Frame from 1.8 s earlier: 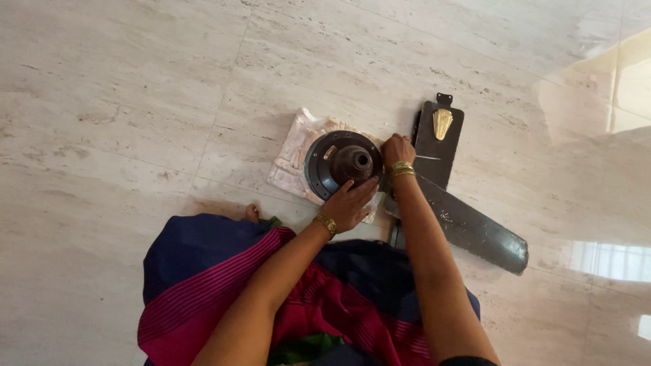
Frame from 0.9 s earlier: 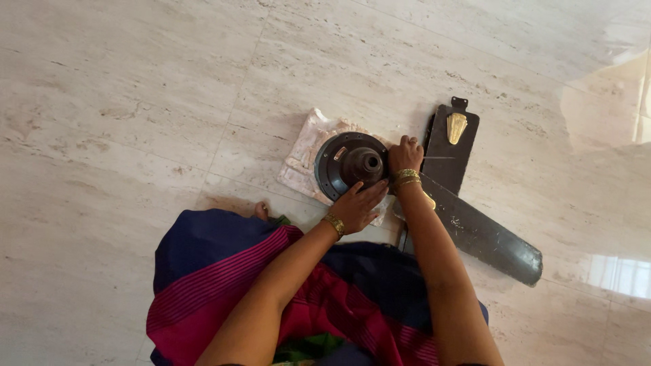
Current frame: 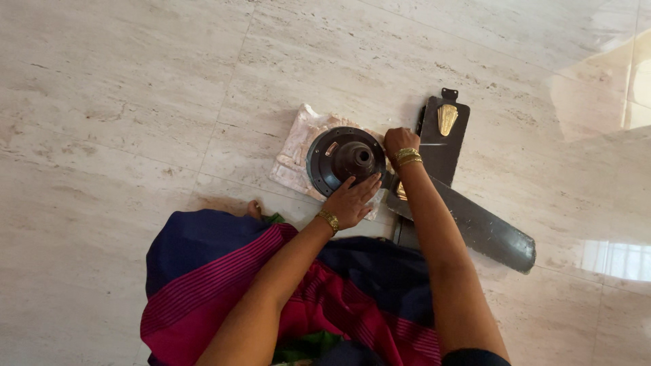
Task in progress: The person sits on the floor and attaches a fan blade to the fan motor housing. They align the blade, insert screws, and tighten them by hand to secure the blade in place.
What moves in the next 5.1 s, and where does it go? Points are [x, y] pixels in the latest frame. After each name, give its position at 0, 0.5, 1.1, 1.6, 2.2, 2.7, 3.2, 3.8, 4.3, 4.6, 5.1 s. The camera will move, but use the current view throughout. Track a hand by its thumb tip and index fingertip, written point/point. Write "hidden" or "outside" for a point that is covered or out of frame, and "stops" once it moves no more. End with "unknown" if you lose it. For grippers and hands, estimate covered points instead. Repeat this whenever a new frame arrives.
thin metal screwdriver: [423, 143] [427, 148] [431, 153] [425, 150] [430, 143] [440, 148] [429, 150] stops
right hand: [390, 140]/[393, 142] [405, 147]/[392, 146] [393, 146]/[393, 147] [388, 140]/[393, 138] [391, 150]/[390, 151] [403, 149]/[394, 147] [389, 147]/[389, 148] [389, 141]/[391, 144] [391, 142]/[391, 144] [391, 138]/[392, 139] [392, 147]/[389, 149]

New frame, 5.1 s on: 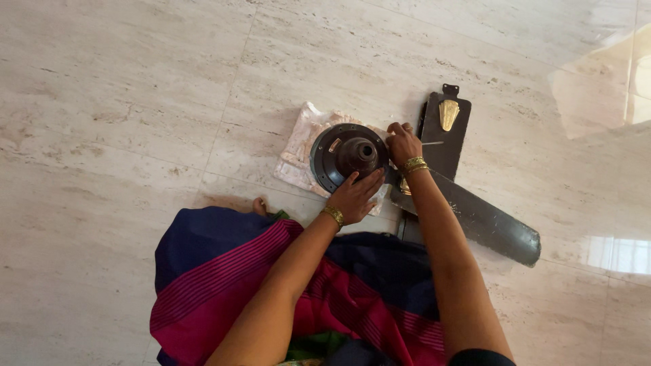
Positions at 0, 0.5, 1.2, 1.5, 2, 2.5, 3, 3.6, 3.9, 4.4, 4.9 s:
right hand: [391, 144]/[388, 147] [389, 145]/[388, 147] [392, 162]/[392, 159] [392, 162]/[389, 161] [389, 174]/[394, 168] [390, 163]/[391, 159] [387, 166]/[386, 163] [388, 164]/[384, 158] [388, 164]/[385, 160] [386, 162]/[385, 160] [389, 163]/[390, 155]

